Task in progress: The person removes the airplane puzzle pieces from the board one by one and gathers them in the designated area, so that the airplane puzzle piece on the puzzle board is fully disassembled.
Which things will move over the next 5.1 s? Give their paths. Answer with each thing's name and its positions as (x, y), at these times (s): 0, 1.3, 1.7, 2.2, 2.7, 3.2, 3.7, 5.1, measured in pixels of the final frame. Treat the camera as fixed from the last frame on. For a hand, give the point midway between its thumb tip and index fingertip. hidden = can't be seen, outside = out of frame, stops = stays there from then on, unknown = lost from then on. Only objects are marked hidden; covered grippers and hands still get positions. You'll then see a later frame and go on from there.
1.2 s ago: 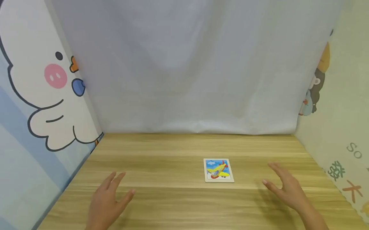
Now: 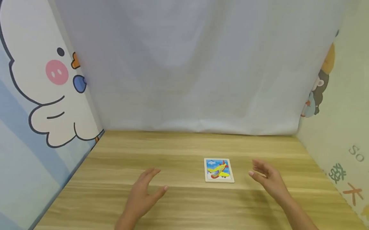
left hand: (163, 175) (197, 169) (204, 170) (215, 175) (216, 179) (217, 182) stops
right hand: (245, 163) (234, 156) (224, 154) (213, 155) (207, 159) (206, 161) (205, 161) (206, 156)

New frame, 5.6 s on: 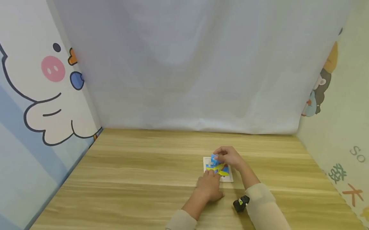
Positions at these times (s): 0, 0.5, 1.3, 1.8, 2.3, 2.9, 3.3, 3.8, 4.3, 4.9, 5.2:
blue puzzle piece with cloud: (214, 158) (228, 158) (237, 157) (237, 158) (236, 157) (235, 158) (235, 159) (235, 159) hidden hidden hidden
right hand: (211, 153) (226, 153) (233, 151) (232, 152) (232, 152) (230, 152) (230, 150) (224, 150) (217, 153) (212, 158) (212, 159)

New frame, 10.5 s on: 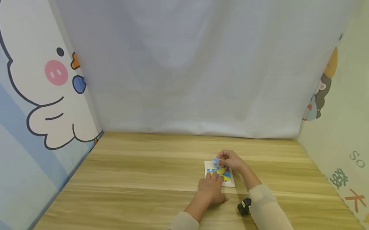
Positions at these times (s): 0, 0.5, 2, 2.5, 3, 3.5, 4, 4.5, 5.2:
blue sky puzzle piece: (217, 162) (227, 166) (248, 162) (248, 162) (247, 163) (251, 163) stops
right hand: (214, 158) (223, 161) (243, 158) (244, 158) (244, 157) (239, 155) (235, 154) (229, 157) (222, 164)

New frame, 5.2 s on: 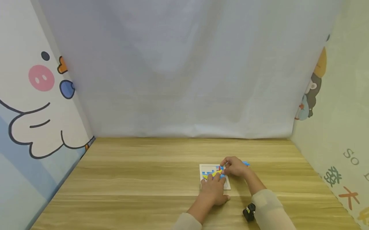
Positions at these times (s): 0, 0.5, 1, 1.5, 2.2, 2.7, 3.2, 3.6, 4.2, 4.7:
puzzle piece with airplane tail: (220, 169) (220, 169) (220, 169) (219, 168) (221, 165) (229, 164) (243, 165) (254, 164) (261, 161) (257, 162)
left hand: (223, 183) (223, 183) (223, 183) (223, 183) (223, 183) (222, 185) (221, 185) (217, 185) (212, 186) (212, 189)
right hand: (217, 166) (217, 166) (217, 166) (215, 164) (216, 160) (225, 158) (238, 158) (247, 157) (256, 155) (252, 157)

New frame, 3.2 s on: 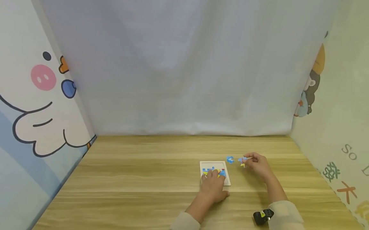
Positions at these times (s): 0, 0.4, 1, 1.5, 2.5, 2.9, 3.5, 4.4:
puzzle piece with airplane tail: (243, 162) (253, 161) (261, 158) (257, 159) stops
left hand: (222, 182) (217, 182) (212, 183) (212, 186) stops
right hand: (238, 155) (247, 154) (255, 152) (252, 154) (252, 155) (252, 154) (246, 157) (223, 158)

